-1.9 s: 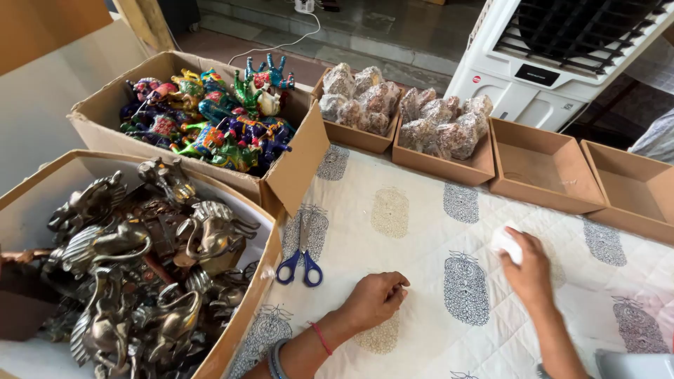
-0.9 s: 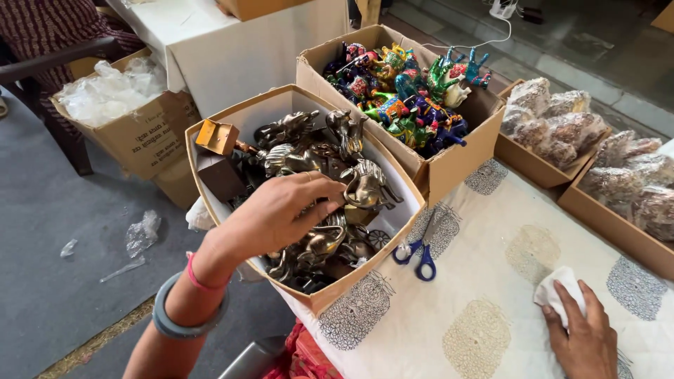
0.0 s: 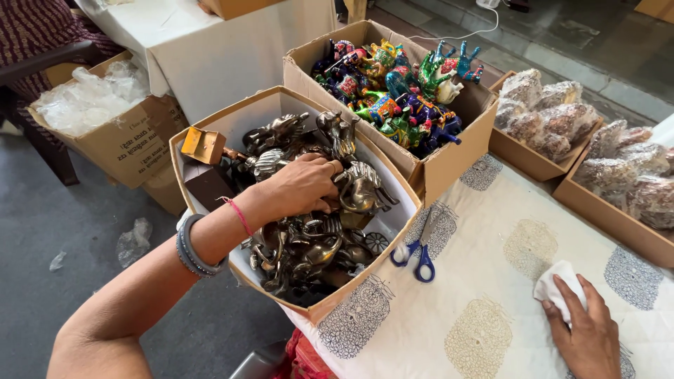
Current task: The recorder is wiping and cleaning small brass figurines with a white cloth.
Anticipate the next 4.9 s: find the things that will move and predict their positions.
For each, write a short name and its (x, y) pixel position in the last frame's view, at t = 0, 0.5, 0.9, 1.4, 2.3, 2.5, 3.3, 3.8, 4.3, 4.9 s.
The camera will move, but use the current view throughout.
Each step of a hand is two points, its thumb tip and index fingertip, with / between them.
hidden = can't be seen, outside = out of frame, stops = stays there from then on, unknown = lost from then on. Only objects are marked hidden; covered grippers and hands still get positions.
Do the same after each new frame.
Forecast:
dark metallic lion figurine: (361, 187) (364, 191) (366, 192) (368, 195) (369, 200) (368, 202) (369, 196) (385, 219) stops
left hand: (325, 213)/(333, 203) (310, 214)/(335, 199) (322, 218)/(341, 191) (329, 213)/(345, 190) (335, 206)/(344, 185) (322, 209)/(352, 179) (327, 179)/(342, 175) (344, 185)/(354, 182) (332, 199)/(353, 189) (356, 182)/(348, 169)

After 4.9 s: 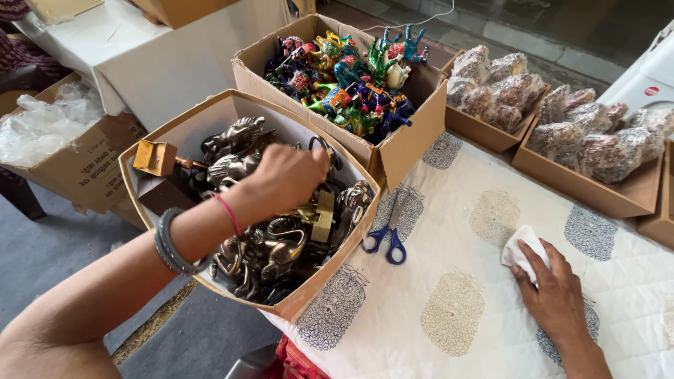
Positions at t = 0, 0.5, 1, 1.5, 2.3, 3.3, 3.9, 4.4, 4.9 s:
white cloth: (523, 249) (529, 251) (604, 259) (590, 254) (566, 282) (601, 278) (591, 280) (586, 297) (569, 280)
small copper-brown figurine: hidden (337, 214) (548, 281) (529, 258) (531, 260) (543, 271) (545, 284) (549, 279) (535, 271)
left hand: (319, 173)/(309, 162) (345, 225)/(337, 192) (573, 272)/(568, 259) (528, 233)/(543, 234) (540, 239)/(551, 239) (556, 248)/(570, 243) (567, 269)/(580, 265) (557, 270)/(569, 266) (544, 248)/(552, 270)
right hand: (514, 268)/(520, 241) (518, 272)/(526, 249) (596, 271)/(618, 250) (582, 272)/(599, 246) (567, 297)/(565, 275) (602, 303)/(601, 277) (572, 292)/(572, 282) (603, 311)/(598, 284) (571, 306)/(571, 269)

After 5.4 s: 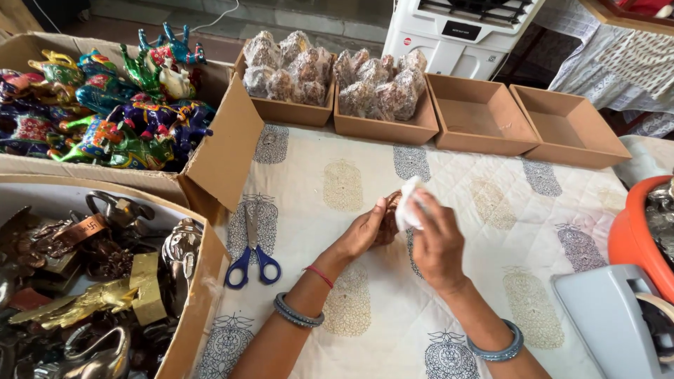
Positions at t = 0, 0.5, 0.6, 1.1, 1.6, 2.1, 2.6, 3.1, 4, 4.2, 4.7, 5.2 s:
white cloth: (410, 205) (412, 204) (410, 210) (405, 211) (383, 224) (405, 224) (404, 218) (409, 240) (399, 222) (403, 217) (391, 240) (413, 213)
small copper-brown figurine: (388, 221) (390, 223) (390, 219) (386, 222) (382, 205) (377, 218) (379, 221) (389, 230) (373, 219) (376, 220) (379, 218) (389, 226)
left hand: (379, 200)/(401, 210) (390, 200)/(408, 194) (387, 200)/(401, 191) (387, 200)/(396, 188) (374, 192)/(386, 184) (369, 185)/(389, 197) (377, 190)/(393, 206) (393, 214)/(402, 203) (368, 185)/(387, 183) (376, 188)/(396, 186) (365, 188)/(395, 187) (383, 200)/(407, 215)
right hand: (424, 225)/(410, 200) (424, 221)/(409, 197) (425, 227)/(409, 202) (408, 234)/(397, 227) (379, 253)/(367, 242) (413, 246)/(402, 248) (411, 239)/(395, 219) (405, 243)/(395, 226) (402, 244)/(395, 224) (400, 244)/(392, 217) (396, 262)/(383, 247) (413, 235)/(395, 217)

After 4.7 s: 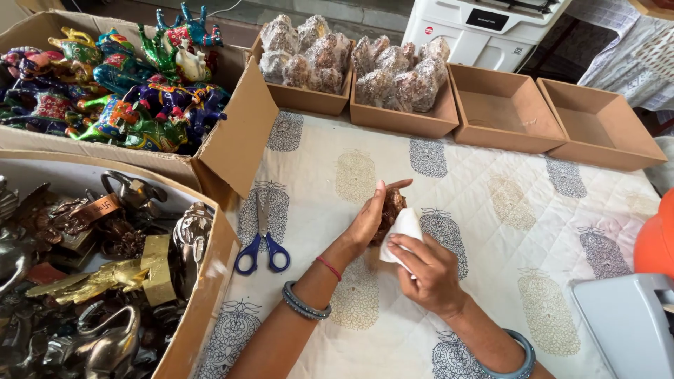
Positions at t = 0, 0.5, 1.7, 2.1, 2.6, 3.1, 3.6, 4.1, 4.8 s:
white cloth: (402, 236) (427, 210) (420, 214) (419, 219) (417, 209) (405, 229) (398, 224) (430, 212) (416, 230)
small copper-brown figurine: (391, 213) (401, 222) (398, 216) (399, 217) (390, 220) (383, 210) (388, 201) (381, 215) (385, 218)
left hand: (378, 181)/(409, 182) (396, 195)/(420, 212) (390, 187)/(418, 200) (394, 190)/(409, 221) (395, 191)/(403, 207) (372, 176)/(395, 200) (384, 182)/(398, 179) (374, 175)/(396, 185) (381, 179)/(399, 191)
right hand: (406, 258)/(394, 243) (426, 232)/(408, 212) (420, 240)/(407, 216) (422, 242)/(410, 225) (416, 238)/(404, 203) (405, 254)/(388, 237) (396, 255)/(380, 240) (424, 234)/(416, 213) (413, 239)/(408, 209)

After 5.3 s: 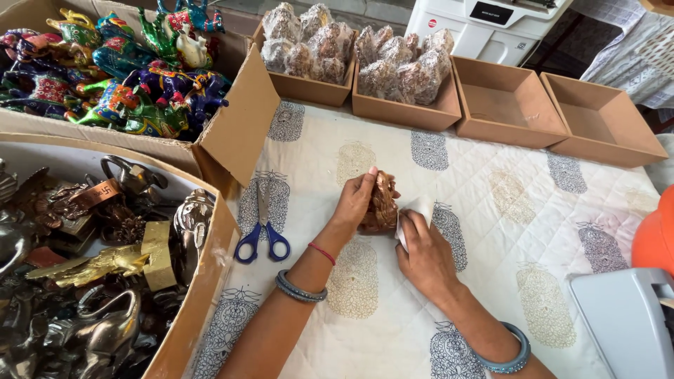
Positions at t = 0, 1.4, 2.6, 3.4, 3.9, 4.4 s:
white cloth: (415, 219) (412, 217) (429, 212) (404, 216) (424, 210) (422, 219)
small copper-brown figurine: (380, 204) (391, 200) (391, 199) (392, 193) (397, 200) (396, 204)
left hand: (376, 168)/(394, 185) (395, 184)/(397, 179) (382, 172)/(378, 183) (389, 178)/(374, 190) (393, 180)/(381, 186) (389, 178)/(376, 190)
right hand: (401, 246)/(403, 217) (406, 237)/(402, 215) (428, 220)/(425, 206) (399, 243)/(386, 222) (428, 216)/(427, 184) (423, 226)/(418, 202)

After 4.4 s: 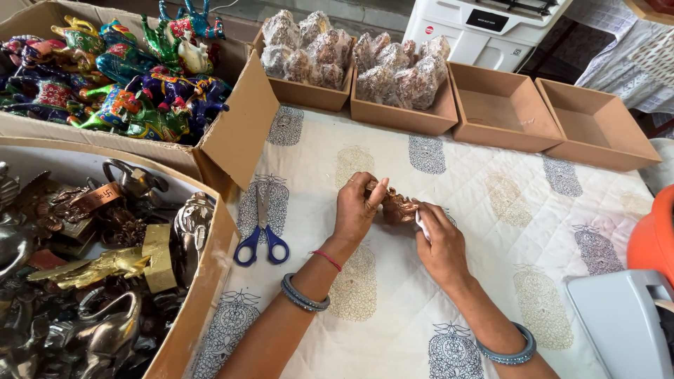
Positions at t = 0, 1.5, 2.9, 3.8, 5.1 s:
white cloth: (422, 221) (415, 212) (390, 244) (396, 232) (416, 217)
small copper-brown figurine: (396, 206) (397, 211) (380, 215) (377, 207) (375, 214)
left hand: (389, 180)/(377, 192) (400, 190)/(386, 192) (390, 200)/(395, 182) (375, 181)/(384, 180) (384, 193)/(394, 185)
right hand: (423, 228)/(418, 204) (425, 231)/(412, 214) (389, 265)/(378, 262) (401, 255)/(383, 242) (414, 243)/(397, 221)

